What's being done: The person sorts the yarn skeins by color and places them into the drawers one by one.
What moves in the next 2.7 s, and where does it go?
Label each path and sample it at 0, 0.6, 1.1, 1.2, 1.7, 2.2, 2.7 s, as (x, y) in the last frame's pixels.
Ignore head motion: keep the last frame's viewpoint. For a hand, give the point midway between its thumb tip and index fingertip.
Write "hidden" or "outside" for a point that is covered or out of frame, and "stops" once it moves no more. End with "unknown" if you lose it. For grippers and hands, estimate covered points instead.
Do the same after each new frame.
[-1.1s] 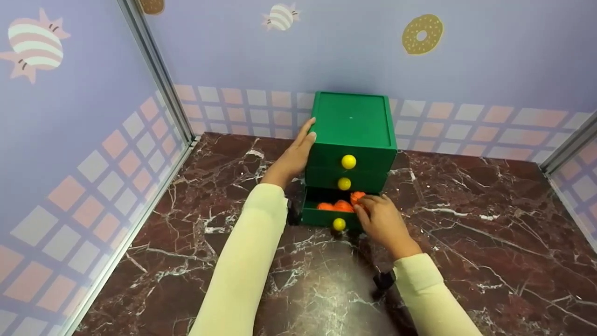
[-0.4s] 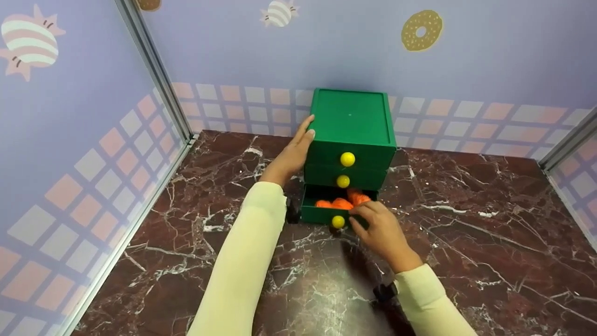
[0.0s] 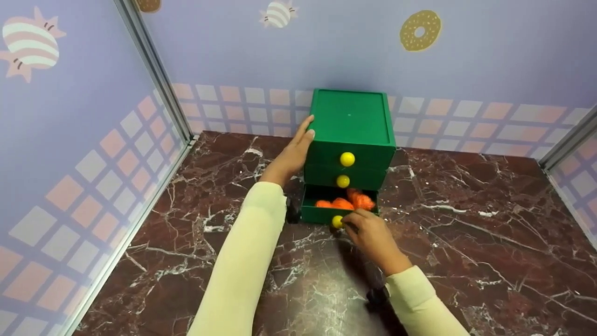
green drawer with yellow knob: (339, 214) (338, 213) (339, 213) (338, 213) (340, 207) (341, 200) (340, 195)
right hand: (339, 220) (333, 223) (333, 220) (334, 220) (335, 213) (336, 204) (336, 199)

